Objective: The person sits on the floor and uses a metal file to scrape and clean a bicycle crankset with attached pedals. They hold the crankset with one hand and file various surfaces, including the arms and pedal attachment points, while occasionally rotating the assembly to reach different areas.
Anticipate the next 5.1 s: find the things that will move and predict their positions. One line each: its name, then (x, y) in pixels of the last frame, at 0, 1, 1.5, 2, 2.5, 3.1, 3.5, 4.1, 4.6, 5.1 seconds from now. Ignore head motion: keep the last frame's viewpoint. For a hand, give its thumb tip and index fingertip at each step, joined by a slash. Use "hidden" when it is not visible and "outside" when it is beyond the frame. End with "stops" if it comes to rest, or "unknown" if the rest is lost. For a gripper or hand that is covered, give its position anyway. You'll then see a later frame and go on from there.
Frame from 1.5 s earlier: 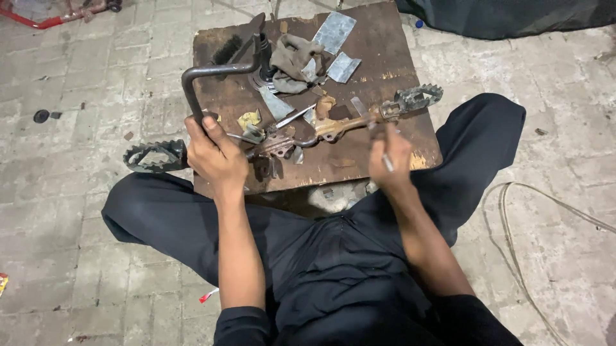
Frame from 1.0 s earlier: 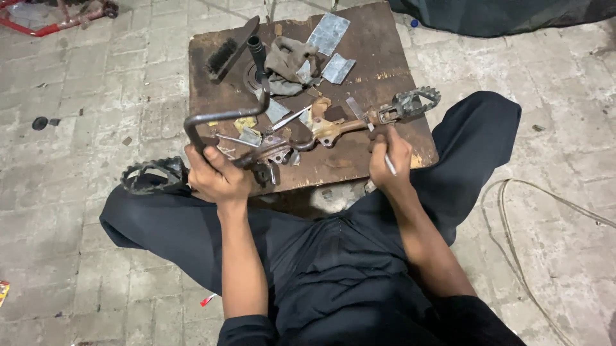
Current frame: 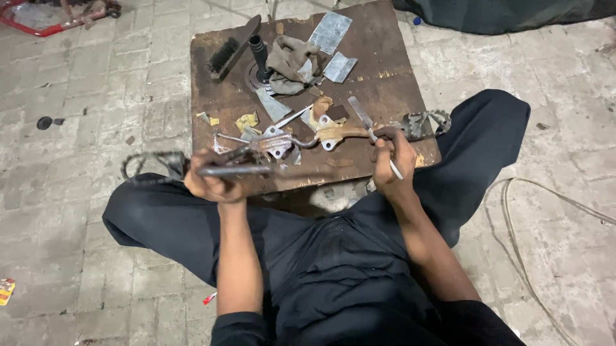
metal bar assembly with two toothed pedals: (304, 143) (303, 131) stops
thin silver metal file rod: (387, 157) (388, 127) (402, 139) (384, 144) (385, 146) (395, 145) (378, 154) (384, 150) (394, 147) (385, 151)
left hand: (216, 168)/(220, 171) (242, 107)/(239, 108) (232, 129)/(197, 105) (237, 143)/(190, 110) (295, 157)/(194, 117) (281, 135)/(265, 122) (297, 161)/(276, 145) (298, 162)/(276, 144) (294, 159)/(274, 145) (295, 155)/(274, 138)
right hand: (381, 138)/(372, 137) (377, 112)/(371, 117) (394, 116)/(378, 119) (369, 130)/(365, 128) (371, 129)/(364, 127) (390, 122)/(378, 123) (372, 135)/(360, 137) (375, 129)/(365, 137) (379, 130)/(364, 135) (370, 134)/(360, 141)

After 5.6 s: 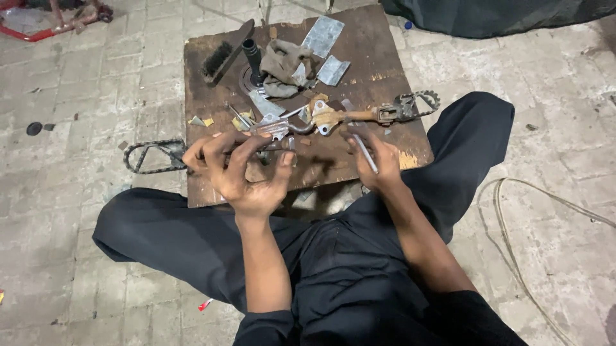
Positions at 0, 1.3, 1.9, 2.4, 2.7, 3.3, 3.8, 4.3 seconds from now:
thin silver metal file rod: (364, 151) (337, 137) (295, 146) (293, 147) (296, 154) (302, 159) (296, 133) (295, 127)
left hand: (290, 148)/(272, 134) (295, 157)/(273, 145) (295, 153)/(277, 138) (302, 161)/(278, 136) (318, 140)/(285, 116) (335, 146)/(279, 121) (322, 120)/(280, 102) (330, 109)/(274, 95)
right hand: (349, 139)/(348, 130) (342, 131)/(378, 124) (306, 154)/(315, 133) (288, 143)/(319, 131) (307, 145)/(308, 151) (312, 152)/(302, 140) (304, 163)/(320, 142) (321, 163)/(315, 166)

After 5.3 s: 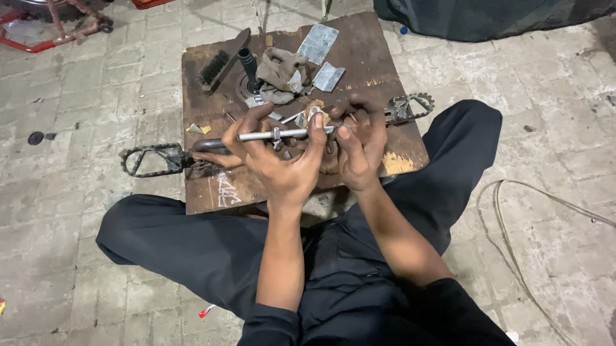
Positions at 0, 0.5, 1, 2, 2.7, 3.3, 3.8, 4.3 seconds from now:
thin silver metal file rod: (286, 133) (286, 132) (285, 132) (291, 139) (355, 109) (419, 111) (357, 157) (366, 153)
left hand: (319, 116)/(268, 104) (316, 111)/(266, 103) (315, 110)/(268, 105) (321, 123)/(271, 113) (300, 137)/(234, 103) (319, 143)/(290, 113) (319, 144)/(294, 117) (318, 144)/(299, 119)
right hand: (342, 128)/(354, 100) (338, 124)/(336, 93) (337, 124)/(325, 97) (355, 139)/(338, 103) (383, 117)/(388, 110) (391, 107)/(398, 104) (346, 149)/(350, 144) (350, 135)/(351, 134)

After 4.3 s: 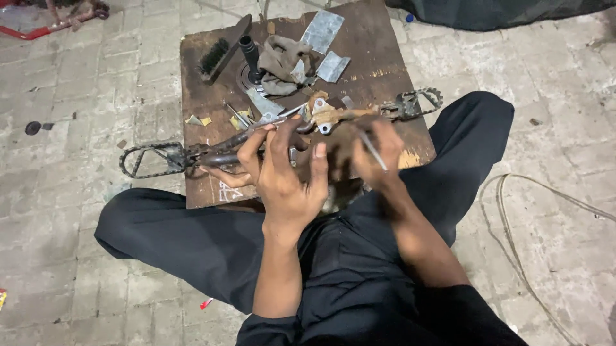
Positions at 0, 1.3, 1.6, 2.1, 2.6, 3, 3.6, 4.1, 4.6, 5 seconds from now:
thin silver metal file rod: (370, 148) (375, 131) (357, 134) (361, 130) (363, 127) (358, 132) (361, 133) (359, 133) (376, 125) (377, 132)
right hand: (353, 129)/(353, 128) (358, 117)/(351, 116) (336, 129)/(331, 124) (344, 122)/(338, 120) (347, 118)/(341, 119) (342, 120)/(336, 123) (337, 129)/(333, 132) (338, 134)/(332, 134) (355, 121)/(347, 125) (359, 126)/(350, 133)

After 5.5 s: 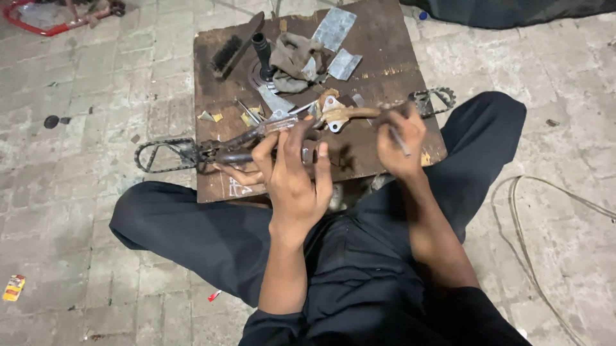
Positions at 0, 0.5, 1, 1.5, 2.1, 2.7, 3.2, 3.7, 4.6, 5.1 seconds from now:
thin silver metal file rod: (398, 138) (396, 140) (390, 141) (396, 143) (367, 135) (324, 133) (330, 132) (326, 127) (289, 137) (276, 161)
left hand: (321, 143)/(314, 116) (322, 144)/(313, 117) (321, 143)/(309, 115) (233, 144)/(224, 125) (257, 146)/(229, 130) (291, 157)/(270, 133) (274, 154)/(256, 126) (210, 174)/(208, 128) (165, 162)/(144, 158) (215, 146)/(198, 130)
right hand: (386, 125)/(375, 131) (383, 130)/(371, 132) (371, 129)/(366, 126) (374, 121)/(366, 132) (374, 130)/(367, 112) (341, 138)/(334, 135) (344, 136)/(344, 136) (349, 126)/(347, 125) (322, 139)/(330, 144) (280, 176)/(286, 149)

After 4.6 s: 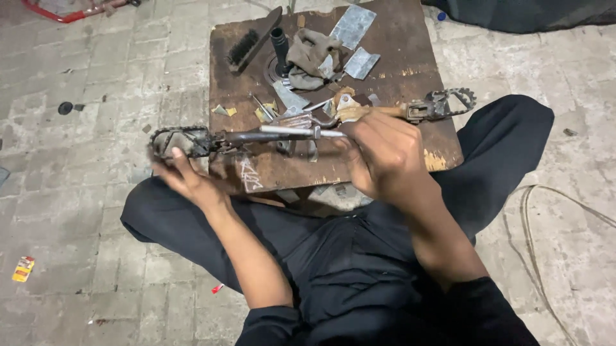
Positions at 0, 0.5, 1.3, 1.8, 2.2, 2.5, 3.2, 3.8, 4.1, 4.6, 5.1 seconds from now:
thin silver metal file rod: (306, 132) (293, 156) (288, 151) (284, 144) (285, 159) (289, 168) (288, 147) (386, 100) (442, 98) (436, 113) (396, 123)
left hand: (177, 152)/(156, 148) (227, 138)/(210, 120) (205, 124)/(221, 138) (205, 119)/(215, 133) (201, 124)/(219, 138) (199, 125)/(224, 140) (208, 121)/(218, 135) (211, 115)/(217, 128) (209, 110)/(223, 122) (208, 129)/(223, 133) (205, 122)/(215, 125)
right hand: (340, 136)/(348, 140) (297, 172)/(304, 144) (285, 118)/(298, 141) (276, 117)/(293, 134) (281, 125)/(300, 151) (289, 129)/(307, 159) (301, 143)/(296, 136) (368, 107)/(369, 104) (422, 86)/(416, 110) (428, 89)/(408, 126) (382, 104)/(373, 110)

